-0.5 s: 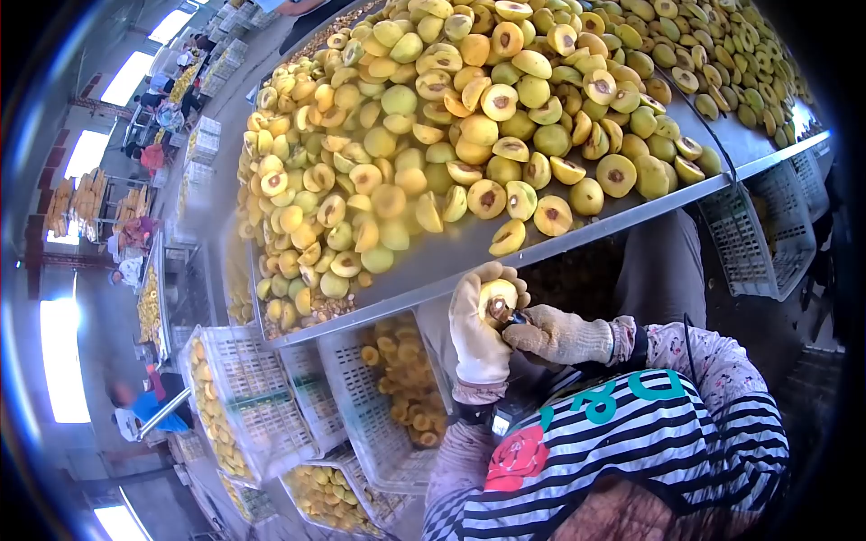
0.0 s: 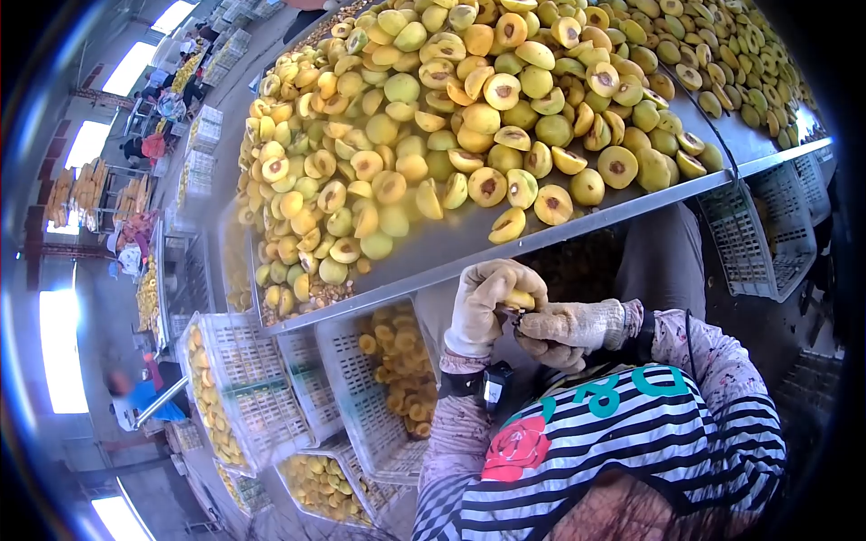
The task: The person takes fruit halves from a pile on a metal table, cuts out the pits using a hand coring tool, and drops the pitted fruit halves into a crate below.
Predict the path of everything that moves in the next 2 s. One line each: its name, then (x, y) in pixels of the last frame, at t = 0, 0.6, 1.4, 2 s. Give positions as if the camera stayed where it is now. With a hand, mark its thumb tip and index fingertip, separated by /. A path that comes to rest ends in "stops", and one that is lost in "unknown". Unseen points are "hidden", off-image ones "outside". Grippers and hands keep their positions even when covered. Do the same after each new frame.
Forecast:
yellow peach half: (516, 299) (534, 271) (532, 297) (494, 294)
hand coring tool: (516, 318) (539, 297) (532, 324) (551, 318)
left hand: (508, 271)/(529, 285) (502, 243)/(538, 257) (513, 260)/(541, 289) (458, 285)/(483, 259)
right hand: (519, 326)/(544, 350) (548, 288)/(569, 331) (543, 317)/(563, 354) (547, 349)/(550, 330)

